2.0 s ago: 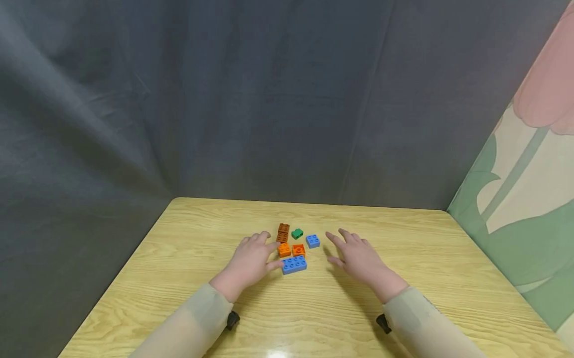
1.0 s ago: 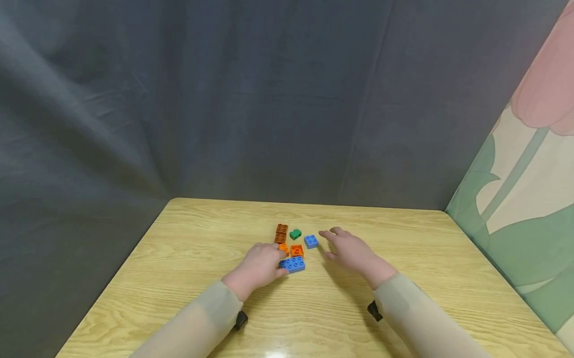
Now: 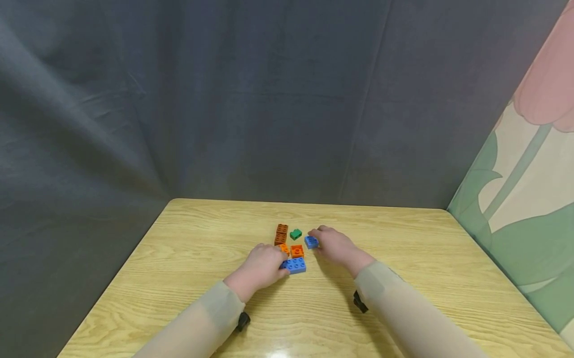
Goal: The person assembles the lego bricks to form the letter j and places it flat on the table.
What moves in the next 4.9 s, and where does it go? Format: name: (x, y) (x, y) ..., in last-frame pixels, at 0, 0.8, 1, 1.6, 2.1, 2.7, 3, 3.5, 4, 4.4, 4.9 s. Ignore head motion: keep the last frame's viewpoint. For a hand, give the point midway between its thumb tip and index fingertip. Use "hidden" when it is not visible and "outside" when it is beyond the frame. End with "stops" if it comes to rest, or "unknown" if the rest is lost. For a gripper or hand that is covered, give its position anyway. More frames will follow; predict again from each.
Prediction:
small square blue brick: (311, 242) (314, 246) (313, 247) (307, 249) (303, 255) (301, 258) stops
right hand: (318, 244) (319, 247) (319, 248) (311, 252) (306, 257) (304, 261) stops

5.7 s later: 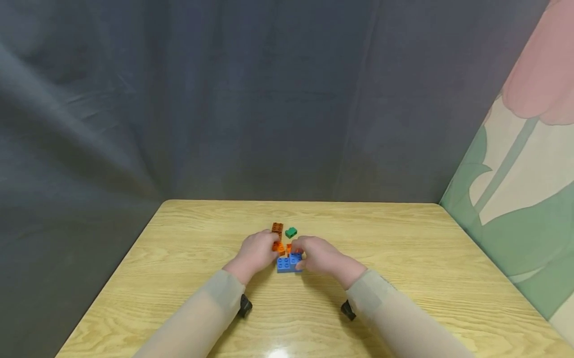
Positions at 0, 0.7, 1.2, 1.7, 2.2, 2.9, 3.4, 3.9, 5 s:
square orange brick: (278, 248) (274, 247) (277, 257) (278, 259) stops
left hand: (286, 249) (283, 250) (285, 257) stops
right hand: (300, 263) (300, 263) (300, 263) (301, 263) (301, 263) (301, 263) (301, 263) (300, 262) (300, 248)

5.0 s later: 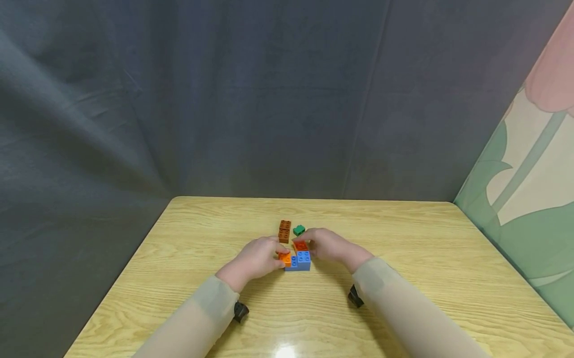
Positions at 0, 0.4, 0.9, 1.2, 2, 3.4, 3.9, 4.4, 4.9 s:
square orange brick: (301, 247) (305, 245) (313, 242) (315, 236) (306, 241) (304, 252) stops
right hand: (307, 247) (309, 248) (315, 245) (315, 237) (307, 243) (306, 255) stops

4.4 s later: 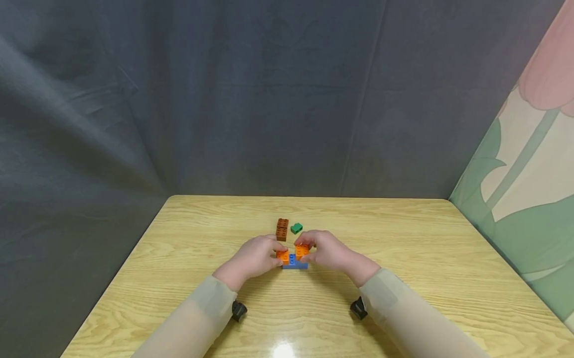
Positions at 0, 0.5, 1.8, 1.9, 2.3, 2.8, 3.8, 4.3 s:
square brown brick: (282, 234) (282, 234) (282, 234) (282, 234) (282, 234) (282, 234) (279, 238) (293, 230)
left hand: (291, 257) (291, 258) (292, 257) (292, 256) (293, 256) (285, 236) (286, 238) (300, 232)

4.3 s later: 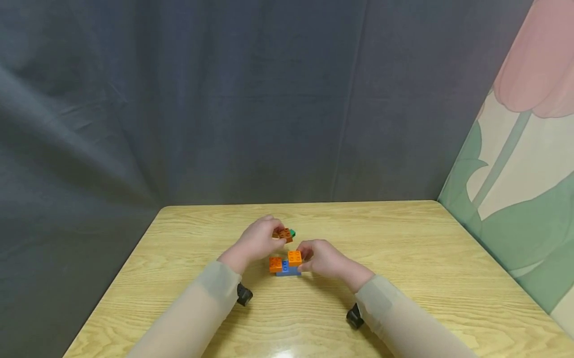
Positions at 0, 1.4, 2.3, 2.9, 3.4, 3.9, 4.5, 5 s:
square brown brick: (285, 236) (296, 253) stops
left hand: (292, 237) (303, 256) (303, 255) (303, 257) (304, 256) (303, 255) (288, 227) (284, 231)

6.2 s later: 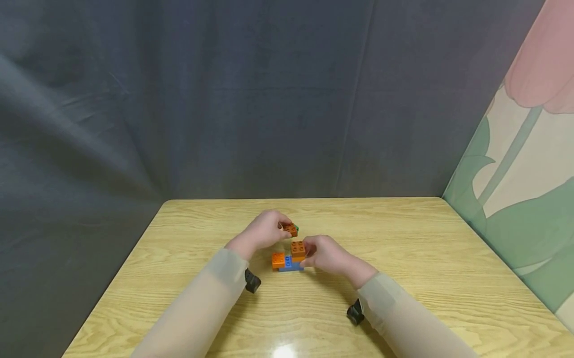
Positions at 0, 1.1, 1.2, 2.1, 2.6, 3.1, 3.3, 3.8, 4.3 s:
square brown brick: (290, 230) (295, 238) (296, 239) stops
left hand: (299, 230) (303, 235) (303, 237) (307, 242) (307, 242) (307, 243) (307, 243) (306, 241) (292, 250)

